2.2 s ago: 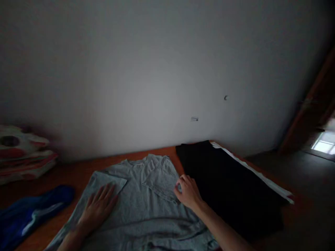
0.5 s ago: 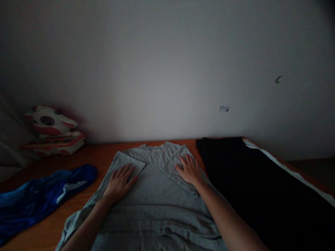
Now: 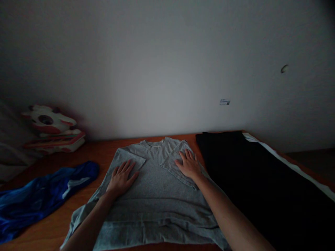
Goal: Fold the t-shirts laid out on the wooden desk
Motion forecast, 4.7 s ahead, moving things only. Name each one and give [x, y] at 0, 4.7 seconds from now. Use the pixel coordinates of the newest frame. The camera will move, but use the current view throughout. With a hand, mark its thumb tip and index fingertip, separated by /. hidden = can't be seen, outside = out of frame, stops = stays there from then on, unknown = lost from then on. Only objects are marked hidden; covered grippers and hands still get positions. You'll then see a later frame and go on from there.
left hand: [136, 173]/[134, 163] [100, 232]/[110, 225]
right hand: [176, 160]/[180, 152] [214, 212]/[208, 217]

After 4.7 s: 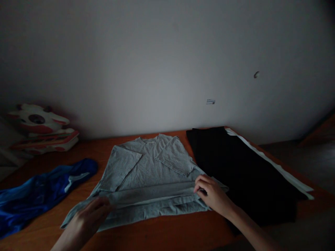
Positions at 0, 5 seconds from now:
gray t-shirt: [147, 183] [148, 194]
right hand: [200, 190]/[195, 193] [200, 159]/[199, 161]

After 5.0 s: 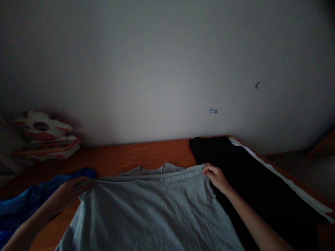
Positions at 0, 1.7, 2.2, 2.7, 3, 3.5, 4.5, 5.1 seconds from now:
right hand: [205, 171]/[203, 173] [225, 228]/[222, 223] [227, 227]/[229, 223] [197, 162]/[200, 163] [200, 156]/[199, 158] [171, 164]/[171, 163] [183, 169]/[186, 162] [165, 212]/[162, 193]

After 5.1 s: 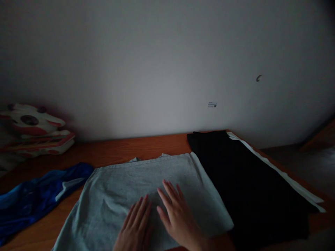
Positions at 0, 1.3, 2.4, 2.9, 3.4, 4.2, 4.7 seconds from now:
gray t-shirt: [146, 201] [144, 207] [148, 190] [157, 190] [206, 177] [241, 182] [241, 182]
left hand: [147, 223]/[149, 201] [108, 201]/[105, 188] [105, 177]/[101, 176] unknown
right hand: [162, 205]/[159, 187] [177, 187]/[180, 177] [181, 165]/[183, 158] [190, 176]/[189, 170] [280, 209]/[273, 197] [207, 182]/[206, 174] [168, 177]/[167, 170]

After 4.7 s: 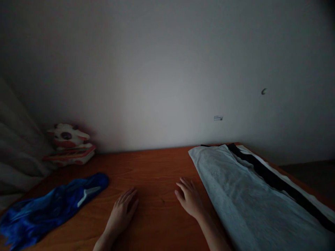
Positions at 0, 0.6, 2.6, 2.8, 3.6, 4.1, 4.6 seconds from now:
blue sports jersey: [52, 206] [52, 206] [145, 186] [147, 186] [148, 186] [143, 191] [143, 192]
left hand: [136, 201]/[137, 191] [93, 205]/[86, 197] unknown
right hand: [177, 191]/[176, 184] [181, 189]/[181, 186] [185, 179]/[185, 174] [178, 183]/[180, 177] [162, 205]/[157, 201] [175, 191]/[175, 189] [191, 177]/[190, 175]

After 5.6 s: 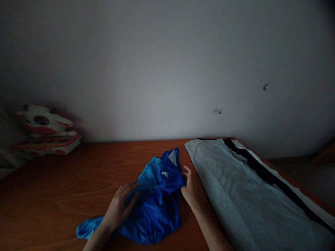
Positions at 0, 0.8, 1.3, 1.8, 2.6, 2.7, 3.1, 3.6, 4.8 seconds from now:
blue sports jersey: [149, 202] [151, 185] [147, 188] [151, 182] [152, 194] [151, 194] [158, 181] [156, 185] [151, 197]
left hand: [138, 194]/[141, 185] [124, 193]/[128, 191] [145, 204]/[147, 186] [121, 186]/[126, 184] [136, 207]/[145, 185] [137, 207]/[146, 192] [139, 212]/[137, 212] [147, 203]/[149, 189] unknown

